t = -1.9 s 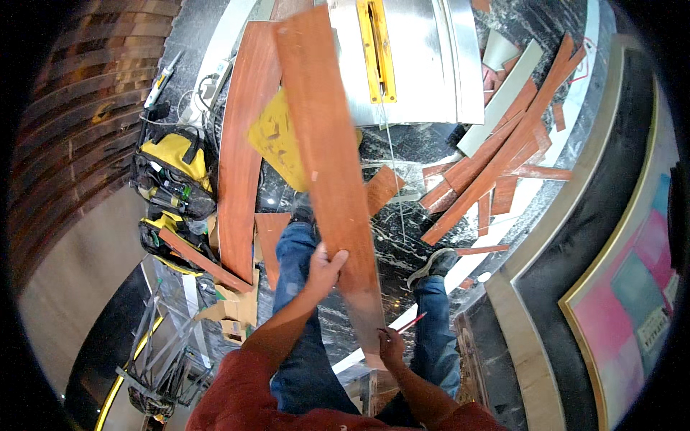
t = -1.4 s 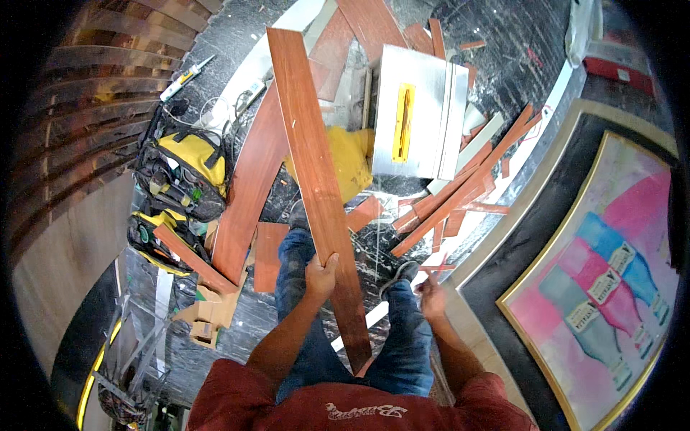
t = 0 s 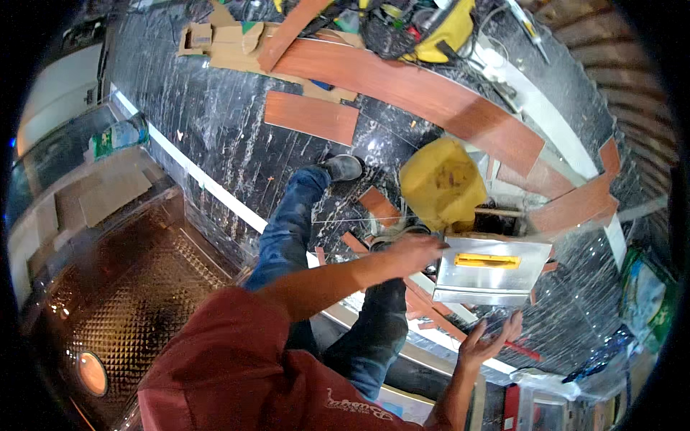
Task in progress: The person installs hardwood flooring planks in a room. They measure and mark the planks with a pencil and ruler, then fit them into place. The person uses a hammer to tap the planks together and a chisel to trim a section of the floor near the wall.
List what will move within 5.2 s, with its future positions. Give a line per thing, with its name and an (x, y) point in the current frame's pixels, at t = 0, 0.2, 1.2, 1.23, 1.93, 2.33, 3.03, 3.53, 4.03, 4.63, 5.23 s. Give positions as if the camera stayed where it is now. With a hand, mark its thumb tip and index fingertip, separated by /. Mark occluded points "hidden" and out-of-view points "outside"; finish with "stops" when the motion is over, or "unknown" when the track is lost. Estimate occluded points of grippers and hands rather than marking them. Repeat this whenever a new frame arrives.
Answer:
long wood-grain plank: (464, 239) (475, 287) (367, 78) (366, 77) (352, 74) (352, 103) (360, 78) (377, 77) (426, 102) (429, 100) (440, 114)
long wood-grain plank: (415, 92) (415, 92) (415, 92) (415, 92) (363, 94) (362, 94) (362, 93) (368, 92) hidden hidden (438, 97)
short wood-grain plank: (293, 27) (293, 27) (300, 25) (300, 27) (221, 59) (180, 84) (268, 125) (355, 128) (411, 190) (415, 227) (442, 237)
red pencil: (521, 349) (517, 292) (430, 66) (430, 65) (452, 74) (432, 113) (441, 75) hidden hidden hidden hidden
left hand: (426, 257)/(436, 249) (460, 286)/(471, 279) (302, 42)/(290, 25) (304, 43)/(291, 25) (277, 38)/(258, 16) (205, 133)/(180, 117) (251, 178)/(232, 149) (318, 160)/(320, 120) (409, 123)/(427, 100) (399, 100)/(416, 68) (395, 103)/(390, 90)
right hand: (492, 318)/(513, 313) (471, 319)/(484, 298) (427, 95)/(432, 92) (425, 94)/(430, 90) (423, 94)/(429, 83) (418, 133)/(419, 127) (414, 99)/(427, 87) (341, 133)/(352, 133) (387, 188)/(395, 189) (379, 222)/(389, 223) (399, 222)/(405, 220)

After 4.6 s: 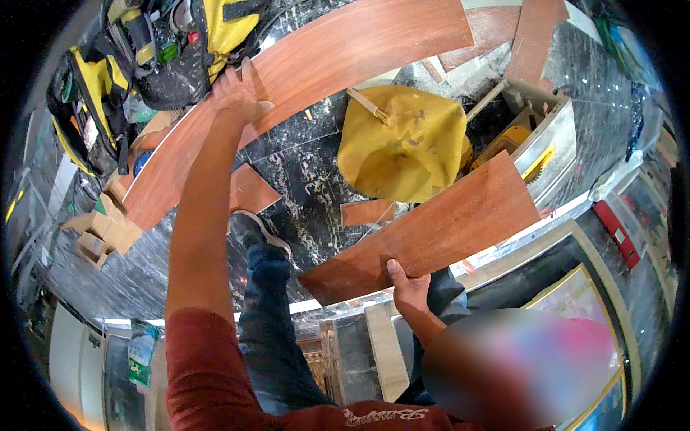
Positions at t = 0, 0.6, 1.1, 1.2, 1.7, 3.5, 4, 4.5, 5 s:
long wood-grain plank: (296, 71) (324, 71) (505, 139) (590, 244) hidden hidden hidden hidden hidden
long wood-grain plank: hidden (300, 58) (406, 80) (524, 149) hidden hidden hidden hidden hidden
short wood-grain plank: (431, 234) (466, 219) (502, 325) outside hidden hidden hidden hidden hidden
red pencil: hidden hidden hidden (521, 420) outside hidden hidden hidden outside
left hand: (269, 107)/(245, 59) (266, 119)/(246, 113) (252, 318)/(238, 270) outside/(250, 407) unknown
right hand: (390, 264)/(399, 247) (411, 250)/(413, 237) (450, 380)/(450, 354) outside unknown

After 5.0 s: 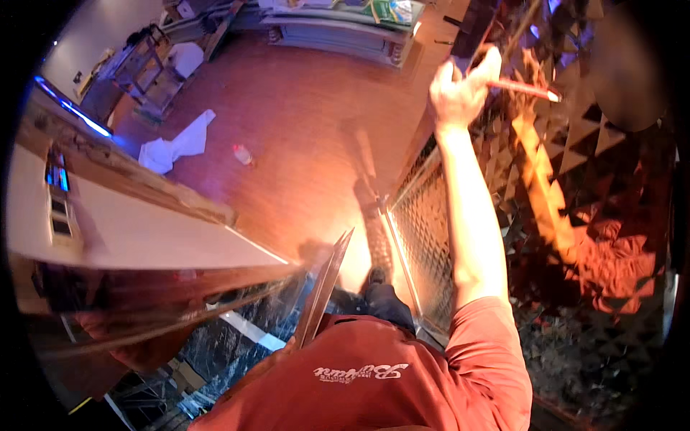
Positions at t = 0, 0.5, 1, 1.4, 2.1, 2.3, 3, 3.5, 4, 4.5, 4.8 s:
long wood-grain plank: hidden hidden hidden (363, 58) hidden hidden outside outside outside outside outside
long wood-grain plank: hidden hidden hidden (355, 55) hidden hidden outside outside outside outside outside
red pencil: (523, 88) (571, 115) (578, 89) outside hidden hidden outside outside outside outside (442, 8)
patterned copper door: (550, 215) (561, 154) (526, 97) hidden hidden hidden hidden hidden hidden hidden hidden
right hand: (449, 61)/(486, 52) (528, 79)/(563, 86) (574, 78)/(587, 72) outside outside outside outside outside outside outside (438, 7)/(437, 10)

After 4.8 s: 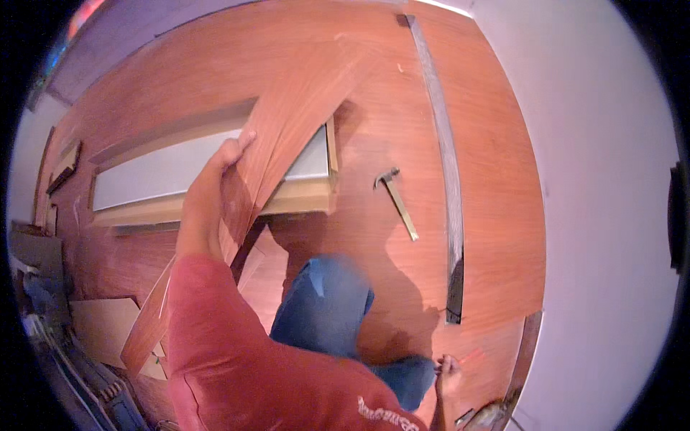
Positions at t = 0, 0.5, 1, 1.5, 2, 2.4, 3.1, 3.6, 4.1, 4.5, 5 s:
long wood-grain plank: (248, 181) (255, 173) (247, 176) (265, 169) (265, 169) (265, 169) (265, 169) (265, 169) hidden hidden hidden
short wood-grain plank: (302, 119) (303, 116) (299, 111) (301, 94) (532, 210) (562, 290) (552, 340) (507, 354) (494, 343) (495, 324) (494, 322)
red pencil: (468, 359) (493, 331) (456, 318) (464, 311) (518, 333) (509, 382) (486, 402) (451, 396) (461, 364) (462, 345) (456, 341)
left hand: (254, 134)/(246, 151) (268, 127)/(255, 137) (278, 144)/(254, 130) (292, 111)/(298, 111) (518, 279)/(522, 210) (546, 338)/(556, 283) (521, 364)/(528, 345) (497, 358)/(497, 347) (482, 344)/(481, 336) (481, 327)/(485, 319) (499, 319)/(512, 316)
right hand: (448, 358)/(443, 359) (473, 330)/(468, 331) (431, 326)/(433, 324) (432, 315)/(433, 308) (458, 335)/(494, 317) (469, 379)/(492, 369) (469, 389)/(480, 377) (450, 375)/(462, 375) (451, 353)/(465, 354) (455, 336)/(467, 335) (452, 329)/(464, 330)

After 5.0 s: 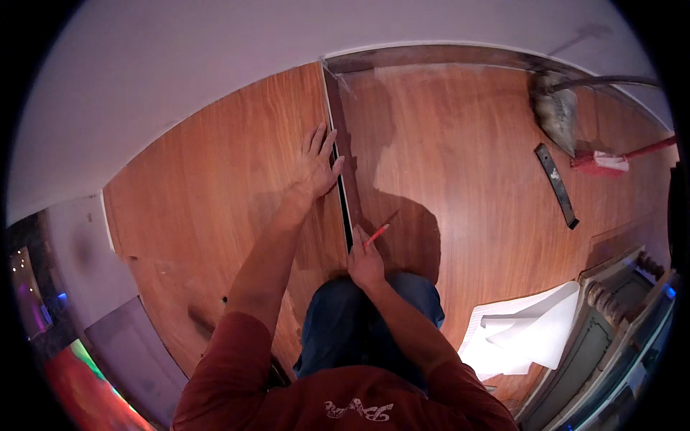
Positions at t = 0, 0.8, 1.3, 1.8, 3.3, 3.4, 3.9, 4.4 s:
short wood-grain plank: (347, 167) (350, 176) (350, 176) (347, 181) (338, 177) (340, 180) (352, 187) (358, 172)
red pencil: (377, 234) (396, 250) (387, 249) (391, 265) hidden hidden (398, 268) (459, 219)
left hand: (340, 157)/(332, 130) (339, 153)/(334, 129) (340, 154)/(336, 131) (339, 155)/(340, 136) (334, 153)/(328, 128) (334, 154)/(328, 128) (340, 149)/(328, 126) (290, 355)/(282, 347)
right hand: (354, 251)/(357, 227) (364, 254)/(374, 243) (356, 250)/(360, 247) (360, 249)/(359, 253) (352, 261)/(347, 261) (354, 261)/(348, 261) (370, 265)/(373, 258) (436, 235)/(445, 221)

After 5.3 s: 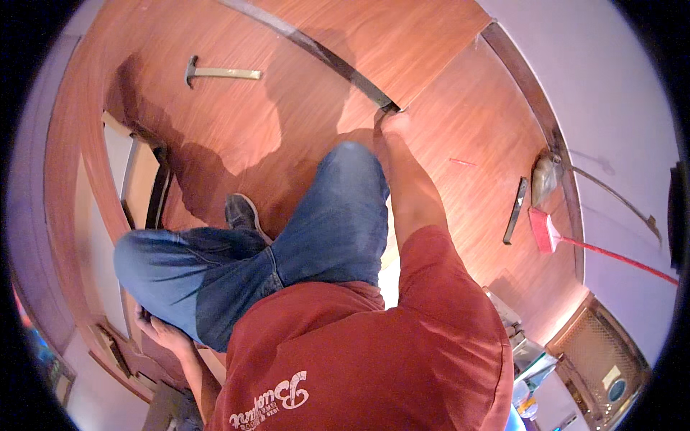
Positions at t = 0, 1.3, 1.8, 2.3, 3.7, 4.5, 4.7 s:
short wood-grain plank: (440, 73) (433, 63) (429, 66) (433, 61) (439, 62) stops
left hand: (150, 312)/(138, 297) (140, 297)/(125, 274) (138, 262)/(127, 241) (383, 47)/(384, 32) (464, 44)/(469, 39) stops
right hand: (388, 108)/(396, 110) (380, 111)/(400, 102) (378, 107)/(405, 97) (376, 113)/(402, 98) (485, 29)/(485, 24) (474, 31)/(475, 28) (460, 36)/(463, 33)

